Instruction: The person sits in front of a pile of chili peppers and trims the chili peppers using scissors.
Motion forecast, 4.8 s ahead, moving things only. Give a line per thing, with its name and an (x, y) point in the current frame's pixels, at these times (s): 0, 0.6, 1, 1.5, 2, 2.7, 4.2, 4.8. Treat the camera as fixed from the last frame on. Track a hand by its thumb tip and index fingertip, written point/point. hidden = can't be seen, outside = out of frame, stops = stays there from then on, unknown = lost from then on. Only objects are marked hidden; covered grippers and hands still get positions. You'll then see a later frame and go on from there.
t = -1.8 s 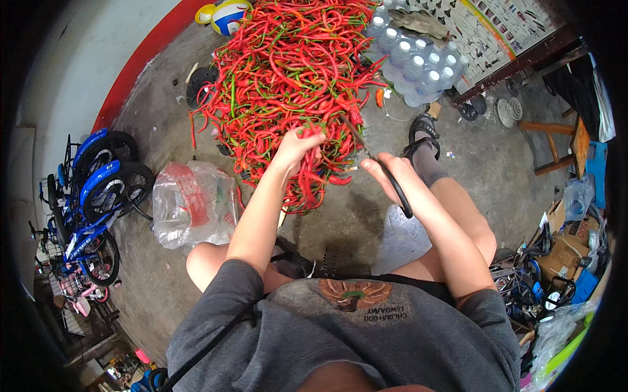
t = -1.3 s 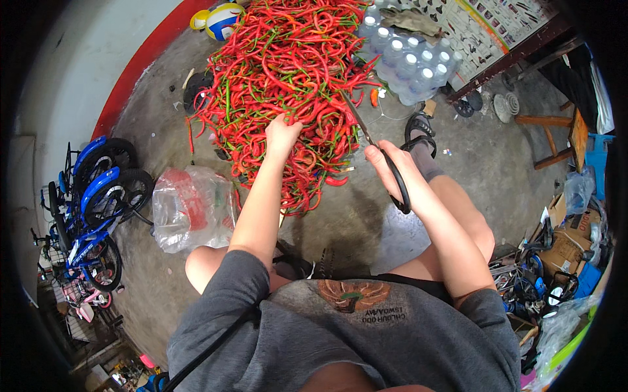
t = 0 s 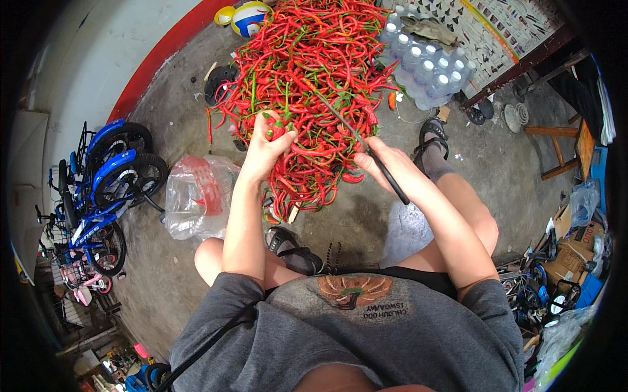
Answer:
black-handled scissors: (367, 149) (354, 163) (364, 151) (366, 152) (376, 147) (366, 148) (383, 144) (362, 150)
bunch of red chili peppers: (278, 129) (288, 137) (192, 162) (199, 194) hidden hidden hidden hidden
bunch of red chili peppers: hidden hidden hidden hidden hidden (308, 115) (324, 127) (290, 143)
left hand: (293, 134)/(281, 118) (303, 144)/(297, 129) (194, 155)/(185, 142) (195, 174)/(191, 170) (319, 112)/(316, 106) (309, 97)/(314, 98) (325, 116)/(327, 118) (290, 150)/(304, 127)
right hand: (357, 157)/(367, 149) (341, 175)/(358, 167) (349, 161)/(367, 162) (355, 159)/(367, 158) (361, 158)/(375, 147) (354, 160)/(371, 151) (371, 148)/(384, 155) (351, 152)/(363, 161)

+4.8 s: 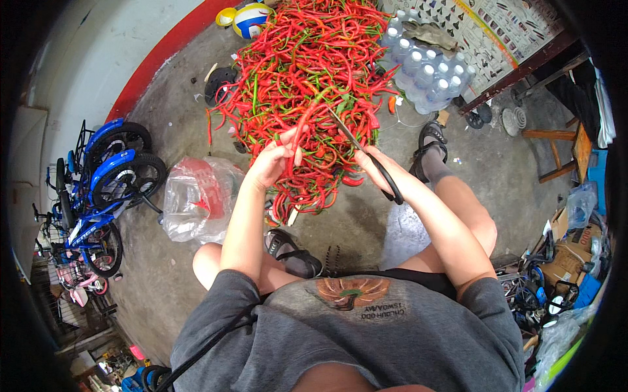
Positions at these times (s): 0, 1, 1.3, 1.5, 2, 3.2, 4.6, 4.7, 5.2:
black-handled scissors: (364, 153) (369, 162) (375, 159) (368, 164) (360, 166) (361, 156) (381, 149) (380, 148) (358, 158)
bunch of red chili peppers: (291, 145) (274, 138) (282, 137) (289, 154) (306, 163) (265, 131) (294, 121) (289, 118) (269, 136)
left hand: (292, 152)/(305, 129) (279, 125)/(275, 130) (285, 122)/(284, 127) (288, 134)/(291, 135) (314, 153)/(318, 156) (280, 127)/(275, 129) (300, 123)/(297, 116) (297, 119)/(292, 110) (275, 125)/(273, 119)
right hand: (354, 154)/(364, 164) (357, 174)/(377, 168) (363, 170)/(379, 164) (357, 176)/(370, 163) (348, 176)/(360, 169) (353, 162)/(363, 163) (374, 150)/(379, 160) (372, 149)/(378, 160) (352, 159)/(350, 167)

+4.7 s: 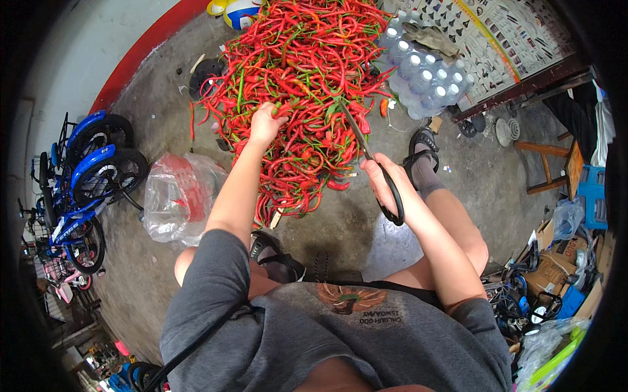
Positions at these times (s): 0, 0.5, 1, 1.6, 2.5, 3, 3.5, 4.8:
black-handled scissors: (372, 160) (348, 169) (349, 173) (366, 168) (345, 172) (345, 176) (346, 173) (343, 178)
bunch of red chili peppers: (276, 118) (253, 140) (258, 144) (288, 127) (281, 132) (270, 134) (238, 142) hidden
left hand: (284, 119)/(279, 110) (260, 129)/(257, 122) (269, 140)/(268, 133) (295, 128)/(289, 123) (297, 143)/(289, 135) (287, 142)/(280, 138) (245, 151)/(243, 138) (279, 134)/(276, 138)
right hand: (363, 162)/(368, 171) (341, 171)/(338, 176) (337, 178)/(345, 176) (357, 169)/(365, 180) (332, 179)/(345, 176) (332, 182)/(346, 180) (333, 177)/(348, 183) (332, 188)/(344, 178)

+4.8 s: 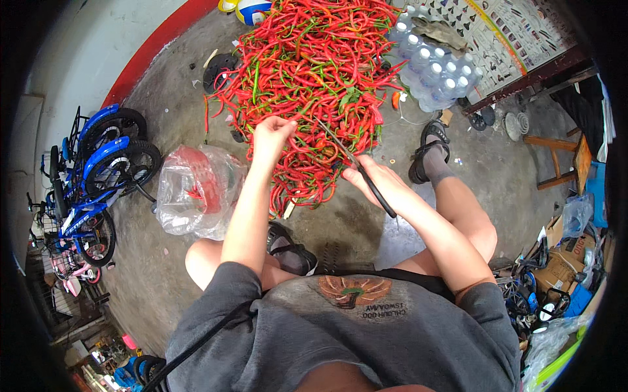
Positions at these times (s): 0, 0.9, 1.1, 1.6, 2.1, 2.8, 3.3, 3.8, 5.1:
black-handled scissors: (357, 165) (363, 160) (372, 151) (371, 152) (361, 159) (362, 164) (385, 151) (382, 151) (365, 157)
bunch of red chili peppers: (290, 135) (301, 148) (251, 137) (294, 134) (290, 138) (308, 141) (301, 119) (316, 109) (291, 121)
left hand: (293, 123)/(290, 127) (303, 138)/(301, 136) (259, 130)/(258, 130) (298, 130)/(294, 130) (291, 121)/(293, 103) (309, 142)/(306, 136) (300, 120)/(307, 112) (313, 111)/(319, 104) (299, 125)/(287, 120)
right hand: (347, 173)/(358, 165) (350, 167)/(366, 169) (359, 155)/(371, 161) (360, 156)/(372, 164) (346, 170)/(362, 160) (345, 177)/(363, 165) (370, 158)/(385, 161) (370, 156)/(384, 158) (349, 176)/(371, 157)

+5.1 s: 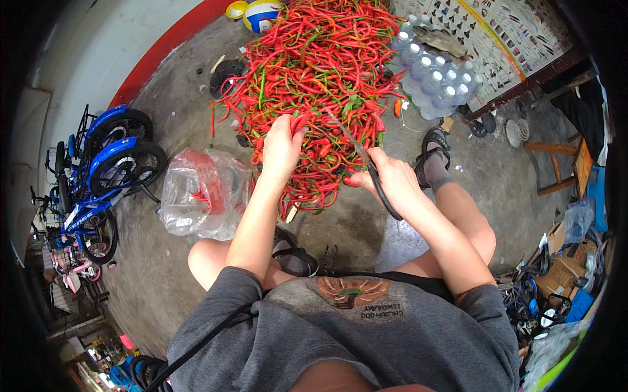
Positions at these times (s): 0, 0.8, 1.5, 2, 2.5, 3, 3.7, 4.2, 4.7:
black-handled scissors: (367, 161) (372, 160) (356, 169) (366, 155) (374, 154) (380, 156) (373, 167) (407, 146) (394, 151)
bunch of red chili peppers: (297, 125) (298, 128) (293, 138) (175, 167) hidden hidden hidden hidden hidden
bunch of red chili peppers: hidden hidden hidden hidden hidden hidden (319, 149) (343, 113) (305, 104)
left hand: (305, 130)/(293, 124) (308, 129)/(298, 124) (289, 127)/(292, 123) (175, 154)/(179, 155) (214, 144)/(213, 140) (316, 132)/(316, 129) (324, 150)/(320, 142) (347, 113)/(342, 109) (309, 116)/(305, 118)
right hand: (352, 179)/(373, 161) (353, 182)/(375, 157) (346, 180)/(355, 174) (357, 163)/(367, 169) (367, 157)/(371, 164) (370, 164)/(377, 162) (358, 172)/(375, 172) (401, 146)/(400, 154) (388, 156)/(395, 160)

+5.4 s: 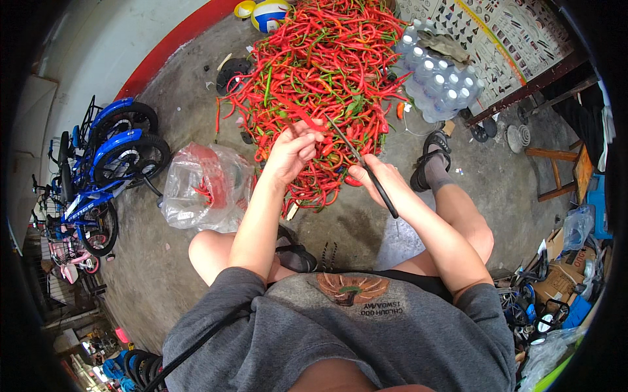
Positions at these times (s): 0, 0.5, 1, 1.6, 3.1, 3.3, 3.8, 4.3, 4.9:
black-handled scissors: (363, 163) (367, 171) (387, 157) (382, 155) (384, 153) (384, 155) (367, 149) (362, 168) (375, 160)
bunch of red chili peppers: (304, 120) (305, 159) (321, 90) (315, 70) (313, 93) (311, 105) (295, 153) (312, 161) (291, 125)
left hand: (311, 132)/(314, 124) (314, 141)/(318, 152) (323, 91)/(324, 87) (329, 79)/(325, 73) (315, 98)/(314, 97) (312, 111)/(308, 108) (313, 152)/(307, 140) (325, 150)/(320, 149) (290, 121)/(291, 116)
right hand: (349, 170)/(364, 170) (352, 186)/(372, 173) (377, 166)/(386, 160) (368, 161)/(383, 157) (374, 161)/(383, 163) (372, 161)/(384, 162) (356, 151)/(365, 160) (348, 171)/(362, 175) (365, 165)/(374, 169)

